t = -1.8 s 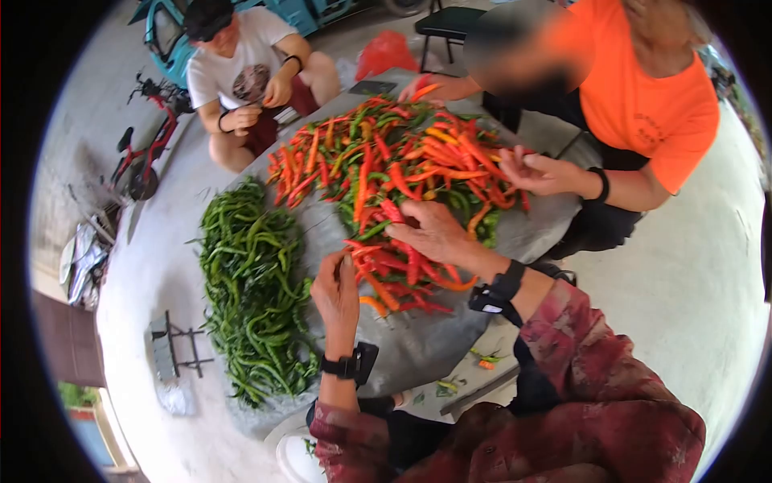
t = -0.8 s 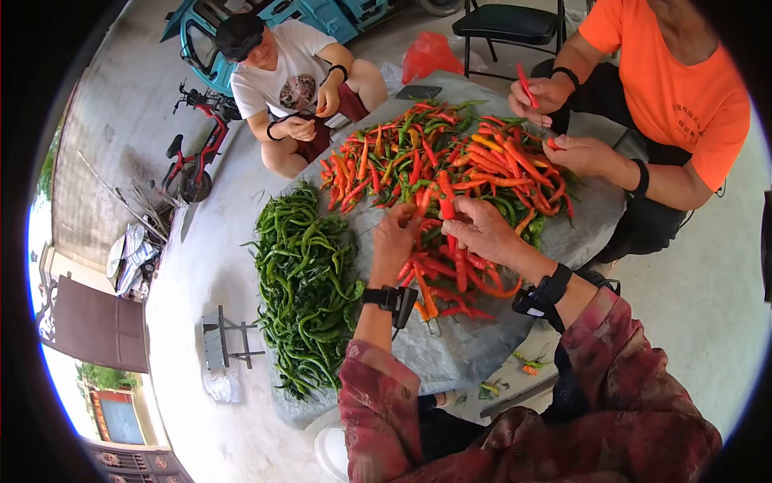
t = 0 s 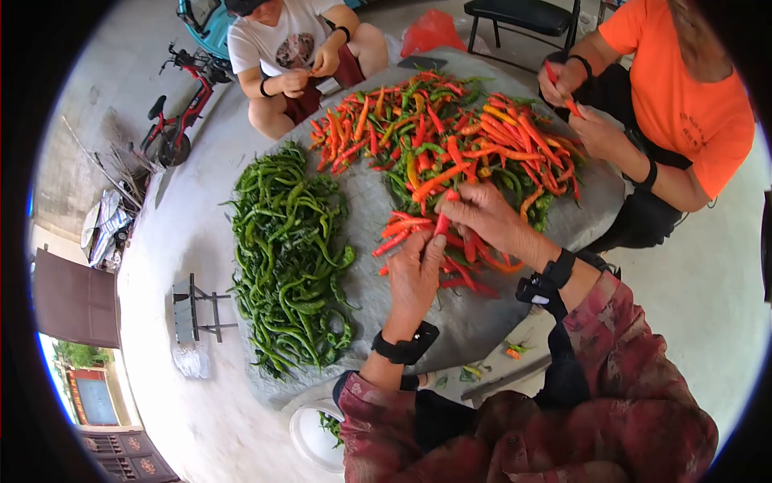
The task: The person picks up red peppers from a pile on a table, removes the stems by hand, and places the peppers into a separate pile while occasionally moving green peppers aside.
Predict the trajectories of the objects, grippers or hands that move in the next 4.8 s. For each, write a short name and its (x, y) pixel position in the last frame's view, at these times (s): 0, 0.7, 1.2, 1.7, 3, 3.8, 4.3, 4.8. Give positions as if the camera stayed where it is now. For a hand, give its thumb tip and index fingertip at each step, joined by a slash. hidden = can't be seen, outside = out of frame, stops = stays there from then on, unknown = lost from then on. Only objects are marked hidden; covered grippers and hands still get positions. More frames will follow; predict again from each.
thick red pepper: (445, 217) (462, 233) (424, 244) (444, 239) (439, 240) (459, 237) stops
long orange pepper: (439, 181) (439, 181) (439, 181) (439, 181) (439, 181) (431, 185) (438, 195) (435, 222)
left hand: (440, 240)/(436, 238) (437, 241)/(438, 238) (419, 238)/(425, 230) (422, 239)/(428, 228) (418, 243)/(402, 226) (405, 240)/(409, 234) (409, 231)/(410, 225) (401, 231)/(405, 222)
right hand: (442, 205)/(451, 220) (454, 211)/(452, 220) (432, 256)/(435, 240) (439, 253)/(440, 233) (434, 252)/(434, 236) (449, 177)/(447, 159) (456, 197)/(457, 184) (462, 223)/(464, 213)

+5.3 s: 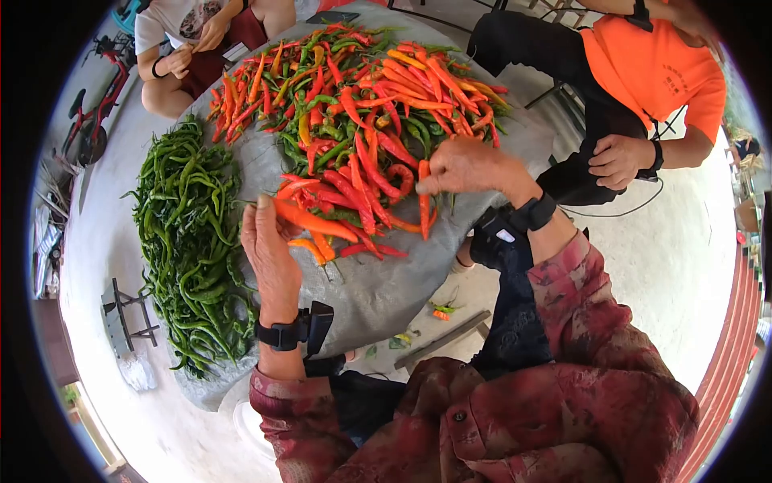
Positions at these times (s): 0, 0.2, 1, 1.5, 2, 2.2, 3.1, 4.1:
long orange pepper: (314, 222) (324, 242) (339, 184) (327, 189) (311, 134) (318, 109) (329, 147) (329, 147)
left hand: (252, 199)/(269, 202) (306, 213)/(286, 217) (315, 185)/(302, 155) (305, 192)/(306, 180) (277, 206)/(266, 193) (295, 223)/(285, 205) (294, 210)/(277, 195) (328, 210)/(329, 202)
right hand: (424, 191)/(448, 183) (413, 202)/(426, 185) (360, 117)/(353, 87) (356, 230)/(348, 218) (347, 163)/(338, 156) (348, 135)/(332, 128) (349, 205)/(333, 194) (369, 217)/(373, 210)

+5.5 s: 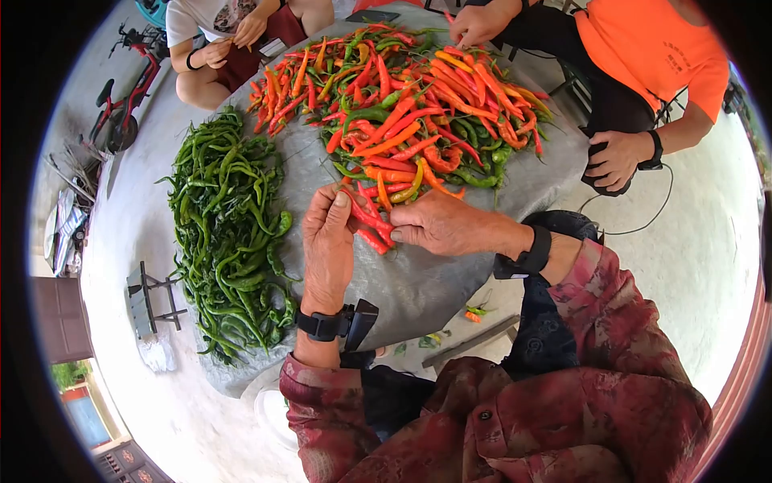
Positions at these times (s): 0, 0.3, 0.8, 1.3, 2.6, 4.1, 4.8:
bright red pepper: (368, 217) (365, 192) (346, 185) (374, 165) (319, 169) (336, 212) (332, 217)
long orange-red pepper: hidden hidden hidden hidden (399, 104) (333, 163) (320, 168)
left hand: (341, 196)/(352, 189) (359, 200)/(370, 191) (339, 192)/(353, 182) (364, 195)/(381, 189) (331, 187)/(339, 185) (349, 186)/(370, 182) (329, 187)/(345, 179)
right hand: (395, 239)/(404, 233) (390, 230)/(403, 228) (388, 202)/(389, 225) (386, 196)/(392, 209) (430, 119)/(427, 102) (368, 237)/(374, 239) (458, 165)/(444, 164)

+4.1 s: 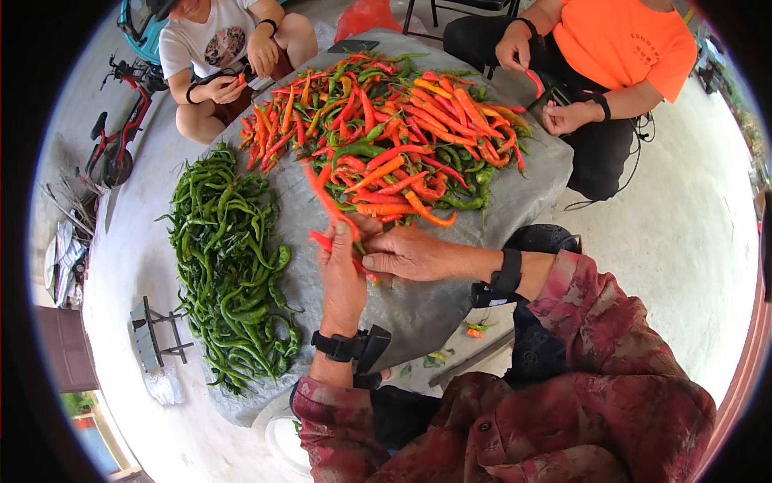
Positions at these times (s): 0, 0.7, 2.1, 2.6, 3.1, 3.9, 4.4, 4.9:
bright red pepper: (330, 245) (328, 250) (342, 250) (345, 261) (327, 259) (337, 260) (326, 241) (333, 242)
long orange-red pepper: (324, 199) (313, 205) (334, 209) (324, 219) (290, 215) (304, 210) (317, 213) (324, 211)
slim orange pepper: hidden hidden (402, 138) (340, 205) (306, 207) (323, 208) (331, 213) (339, 212)
left hand: (341, 221)/(361, 215) (322, 223)/(337, 214) (340, 224)/(356, 221) (347, 228)/(353, 222) (320, 229)/(325, 225) (330, 229)/(337, 225) (335, 228)/(340, 225) (335, 225)/(344, 228)
right hand: (362, 267)/(368, 268) (442, 191)/(428, 192) (399, 149)/(394, 141) (396, 189)/(386, 179) (534, 234)/(524, 234) (520, 244)/(515, 253) (494, 256)/(486, 253) (505, 253)/(493, 259)

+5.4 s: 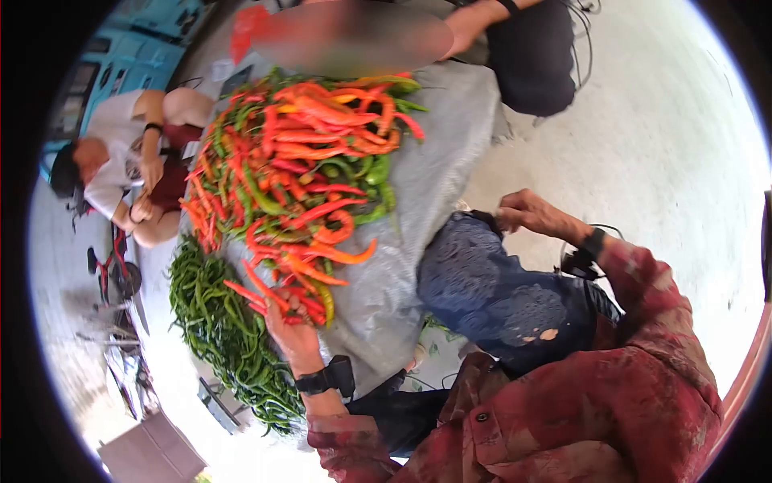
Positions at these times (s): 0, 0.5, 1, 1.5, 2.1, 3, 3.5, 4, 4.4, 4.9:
bright red pepper: (275, 314) (277, 327) (276, 334) (285, 327) (304, 324) (304, 328) (310, 327) (305, 333) (299, 332) (304, 323)
long orange-red pepper: (246, 293) (228, 315) (228, 330) (235, 315) (257, 301) (255, 303) (261, 298) (254, 302) (246, 313) (254, 304)
slim orange pepper: (262, 285) (235, 301) (228, 316) (240, 302) (264, 293) (262, 295) (268, 290) (262, 297) (251, 305) (260, 298)
curved orange-red pepper: hidden hidden hidden hidden hidden hidden (256, 234) (263, 287) (249, 297) (257, 286)
green pepper: hidden (262, 205) (262, 205) (267, 164) (243, 229) stops
slender red pepper: hidden hidden hidden hidden hidden hidden (299, 265) (299, 268) (298, 271) (315, 244)
left hand: (267, 299)/(277, 293) (249, 317)/(253, 308) (241, 326)/(247, 319) (252, 318)/(256, 306) (277, 308)/(277, 292) (280, 306)/(281, 301) (285, 304)/(284, 296) (273, 311)/(276, 291) (269, 314)/(267, 302) (276, 305)/(276, 294)
right hand: (499, 213)/(505, 225) (252, 284)/(249, 278) (271, 269)/(267, 264) (239, 244)/(224, 234) (291, 276)/(270, 279) (299, 260)/(300, 249) (249, 236)/(261, 231) (263, 296)/(268, 286) (248, 248)/(255, 242) (332, 252)/(328, 233)

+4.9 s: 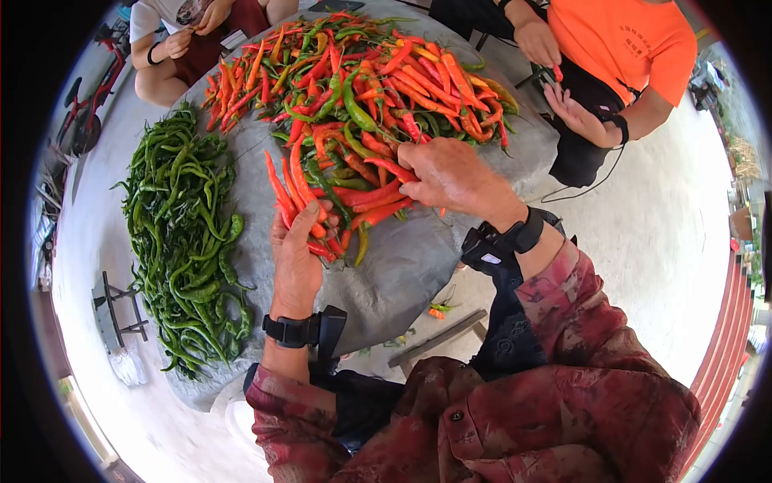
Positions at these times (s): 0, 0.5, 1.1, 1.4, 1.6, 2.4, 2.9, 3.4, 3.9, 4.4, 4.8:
bright red pepper: (314, 246) (320, 249) (318, 240) (317, 234) (324, 237) (316, 237) (295, 227) stops
long orange-red pepper: (280, 190) (294, 189) (355, 177) (369, 170) (359, 186) (375, 159) (350, 169) (321, 167) (297, 176) (328, 204) (333, 230)
slim orange pepper: (293, 187) (307, 185) (305, 182) (321, 172) (344, 177) (391, 159) (364, 174) (338, 167) (313, 175) (342, 206) (346, 233)
curved orange-red pepper: (299, 173) (317, 173) (371, 155) (386, 149) (374, 167) (408, 130) (379, 153) (349, 165) (330, 175) (355, 208) (362, 238)
slender red pepper: (393, 169) (381, 129) hidden hidden hidden hidden hidden hidden hidden hidden hidden
left hand: (310, 204)/(312, 195) (325, 207)/(326, 196) (326, 207)/(335, 190) (326, 208)/(336, 183) (335, 209)/(345, 190) (302, 195)/(297, 173) (346, 209)/(357, 185) (334, 208)/(353, 199) (327, 210)/(355, 202) (370, 233)/(375, 222) (371, 243)/(381, 237)
right hand: (406, 185)/(414, 166) (379, 148)/(385, 131) (352, 145)/(358, 167) (369, 139)/(373, 156) (354, 155)/(361, 168) (376, 126)/(377, 137) (344, 162)/(345, 166) (317, 192)/(324, 184) (302, 196)/(309, 213) (313, 182)/(307, 189) (305, 216)/(325, 227)

